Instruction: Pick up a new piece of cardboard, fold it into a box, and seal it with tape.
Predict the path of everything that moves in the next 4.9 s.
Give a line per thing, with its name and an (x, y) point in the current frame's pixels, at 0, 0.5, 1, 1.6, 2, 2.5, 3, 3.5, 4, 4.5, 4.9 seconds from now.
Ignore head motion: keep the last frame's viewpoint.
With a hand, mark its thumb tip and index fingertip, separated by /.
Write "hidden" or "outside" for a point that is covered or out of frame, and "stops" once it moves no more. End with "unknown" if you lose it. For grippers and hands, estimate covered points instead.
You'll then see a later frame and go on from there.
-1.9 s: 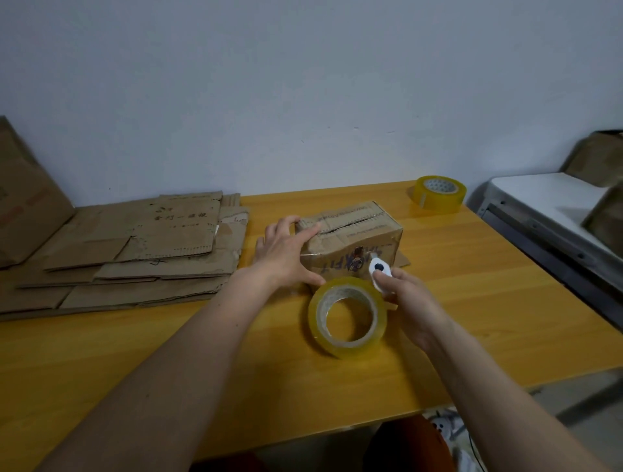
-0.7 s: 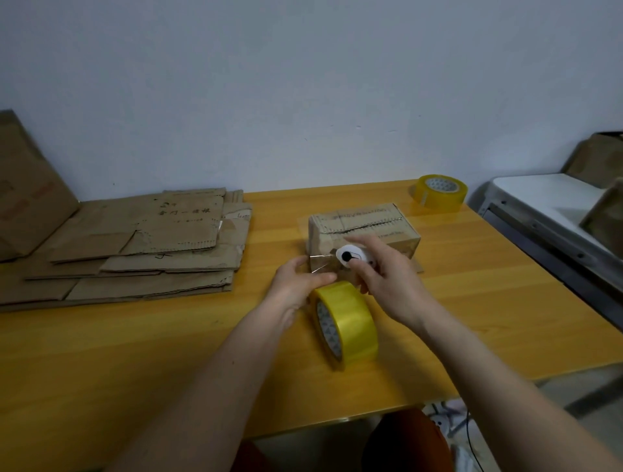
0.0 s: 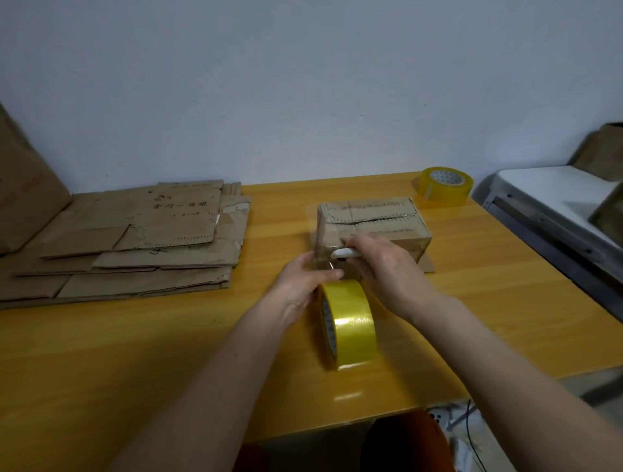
small cardboard box with purple print: (374, 232) (374, 232) (374, 232) (374, 232) (374, 232) (374, 232) (374, 232) (374, 232) (374, 232) (379, 240) (359, 254)
yellowish packing tape roll: (348, 323) (345, 320) (347, 323) (347, 333) (336, 306) (339, 312) (339, 310) (337, 308) (407, 298) (478, 294) (480, 299)
small white box cutter: (345, 253) (375, 256) (390, 272) (407, 292) (418, 305) stops
left hand: (345, 279)/(323, 253) (344, 277)/(320, 254) (340, 280)/(328, 269) (328, 270)/(326, 265) (318, 249)/(329, 253) (322, 264)/(334, 259) (330, 266)/(332, 265) (325, 269)/(327, 269) (365, 269)/(371, 274) (358, 217)/(356, 204) (348, 222)/(331, 207)
right hand: (351, 257)/(346, 247) (383, 259)/(378, 250) (353, 254)/(354, 236) (323, 265)/(324, 261) (338, 259)/(343, 269) (345, 257)/(348, 273) (344, 267)/(351, 229) (331, 286)/(361, 231) (400, 290)/(413, 235) (459, 307)/(462, 277) (400, 230)/(419, 220)

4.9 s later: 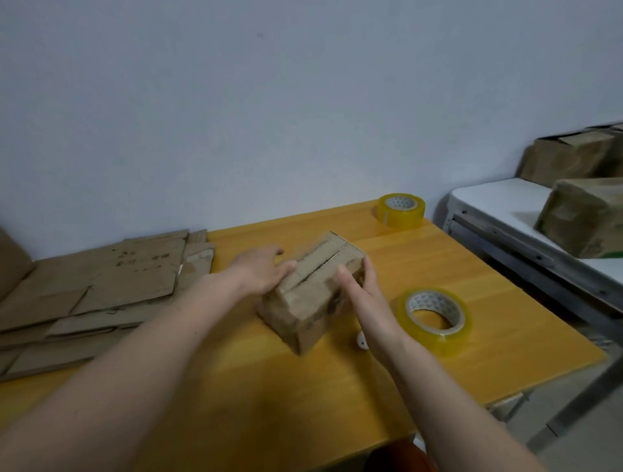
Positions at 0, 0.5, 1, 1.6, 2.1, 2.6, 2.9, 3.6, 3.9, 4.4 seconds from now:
small cardboard box with purple print: (311, 290) (279, 314) (276, 318) (274, 315) (272, 311) (276, 308) (277, 306) (285, 320) (278, 307) (272, 297)
left hand: (296, 260)/(282, 247) (264, 299)/(268, 274) (262, 350)/(271, 288) (287, 370)/(269, 295) (242, 315)/(258, 300) (253, 290)/(259, 292) (306, 300)/(275, 264) (326, 334)/(290, 275) (285, 303)/(263, 254) (236, 298)/(205, 265)
right hand: (335, 264)/(362, 251) (290, 277)/(274, 277) (280, 356)/(275, 297) (273, 339)/(270, 298) (282, 307)/(281, 288) (272, 343)/(287, 273) (304, 345)/(287, 307) (302, 247)/(302, 238) (337, 298)/(350, 292) (313, 300)/(336, 271)

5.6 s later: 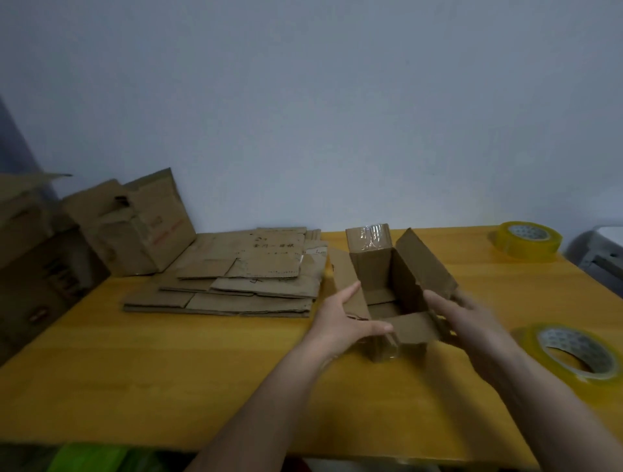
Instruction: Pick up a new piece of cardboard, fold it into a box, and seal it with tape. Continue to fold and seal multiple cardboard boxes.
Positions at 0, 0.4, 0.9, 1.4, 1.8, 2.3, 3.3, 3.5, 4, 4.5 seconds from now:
small cardboard box with purple print: (391, 290) (312, 258) (96, 282) (105, 266) (119, 271) stops
cardboard box with black Chinese lettering: (253, 255) (253, 255) (253, 255) (253, 255) (241, 254) (247, 245) (366, 244) (352, 263) (377, 308) (377, 338)
left hand: (393, 329)/(363, 278) (269, 283)/(208, 235) (19, 305)/(15, 301) (60, 275)/(59, 274) (64, 278)/(79, 288) (250, 259)/(255, 272) (372, 235)/(378, 240) (348, 270)/(344, 261) (324, 290)/(283, 278) (434, 285)/(389, 289)
right hand: (418, 293)/(425, 290) (334, 274)/(324, 279) (106, 253)/(100, 265) (183, 259)/(194, 247) (228, 276)/(243, 259) (272, 266)/(267, 253) (400, 317)/(390, 262) (378, 329)/(374, 287) (458, 295)/(460, 313) (421, 309)/(419, 320)

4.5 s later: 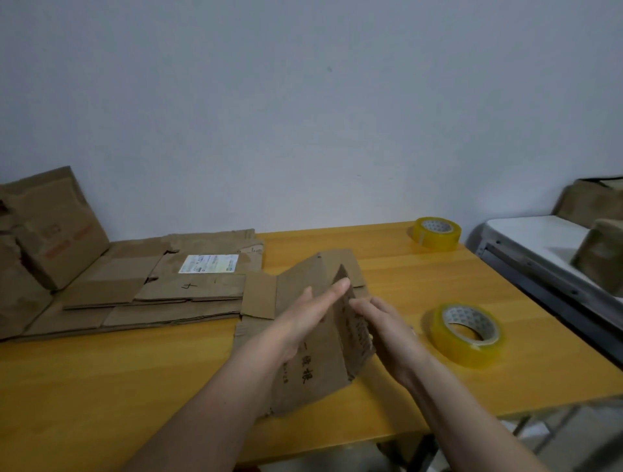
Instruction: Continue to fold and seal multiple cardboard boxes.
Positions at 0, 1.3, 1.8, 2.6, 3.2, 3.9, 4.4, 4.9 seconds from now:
cardboard box with black Chinese lettering: (307, 336) (317, 282) (311, 249) (322, 275) (320, 278) (323, 291) (328, 309) (331, 311)
left hand: (354, 279)/(319, 287) (289, 246)/(251, 234) (260, 256)/(203, 215) (281, 249)/(272, 247) (282, 241)/(268, 241) (266, 248)/(202, 242) (282, 286)/(302, 279) (306, 293)/(298, 293)
right hand: (346, 303)/(345, 313) (356, 248)/(337, 228) (371, 212)/(370, 183) (361, 254)/(390, 234) (348, 222)/(382, 208) (388, 247)/(421, 221) (387, 277)/(388, 256) (394, 289)/(392, 269)

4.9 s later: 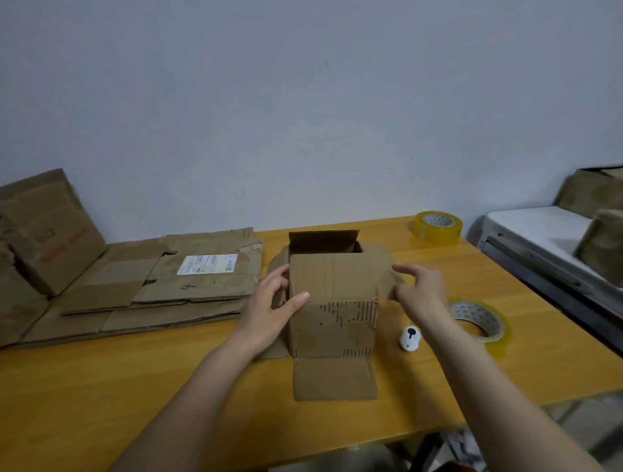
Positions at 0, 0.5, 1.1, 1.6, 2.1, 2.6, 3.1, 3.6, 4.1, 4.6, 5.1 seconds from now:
yellowish packing tape roll: (477, 327) (477, 327) (477, 327) (477, 327) (477, 327) (477, 327) (477, 327) (471, 324) (420, 247) (390, 257) (387, 257)
cardboard box with black Chinese lettering: (333, 309) (332, 308) (332, 307) (343, 300) (335, 346) (331, 338) (348, 327) (352, 326) (361, 327) stops
left hand: (307, 293)/(299, 293) (308, 286)/(301, 263) (297, 285)/(236, 268) (337, 301)/(320, 265) (378, 368)/(369, 285) (388, 326)/(347, 269) (400, 318)/(382, 269) (401, 299)/(387, 269) (391, 282)/(367, 235) (359, 272)/(355, 263) (349, 259)/(343, 260)
right hand: (396, 287)/(393, 267) (348, 282)/(356, 260) (325, 276)/(335, 257) (398, 243)/(431, 226) (352, 282)/(372, 289) (374, 267)/(372, 252) (412, 288)/(404, 264) (467, 344)/(462, 314) (400, 280)/(401, 243) (385, 287)/(384, 260) (381, 294)/(388, 256)

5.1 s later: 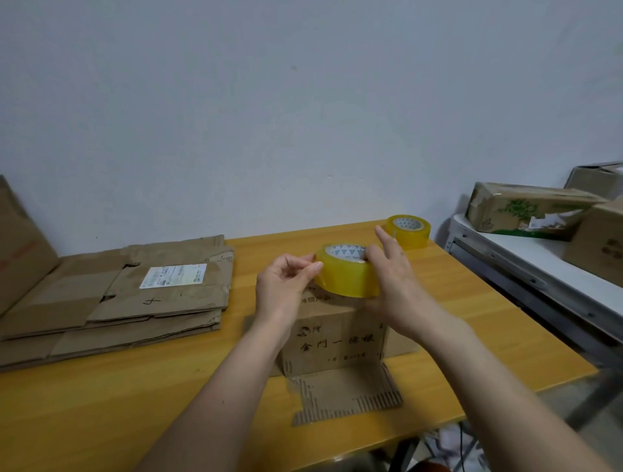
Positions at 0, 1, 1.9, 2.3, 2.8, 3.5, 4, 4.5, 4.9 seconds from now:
yellowish packing tape roll: (349, 270) (335, 254) (316, 260) (309, 259) (303, 262) (311, 263) (367, 250) (399, 248) (411, 280)
left hand: (318, 267)/(312, 269) (270, 253)/(276, 263) (250, 277)/(258, 282) (247, 282)/(253, 289) (255, 291)/(259, 302) (329, 324)/(286, 268) (342, 323)/(288, 266) (356, 325)/(299, 263) (356, 326)/(303, 264)
right hand: (351, 301)/(357, 263) (349, 243)/(353, 239) (325, 253)/(332, 253) (318, 240)/(329, 244) (313, 252)/(321, 258) (326, 258)/(328, 255) (372, 260)/(373, 254) (418, 241)/(414, 237) (425, 275)/(421, 265)

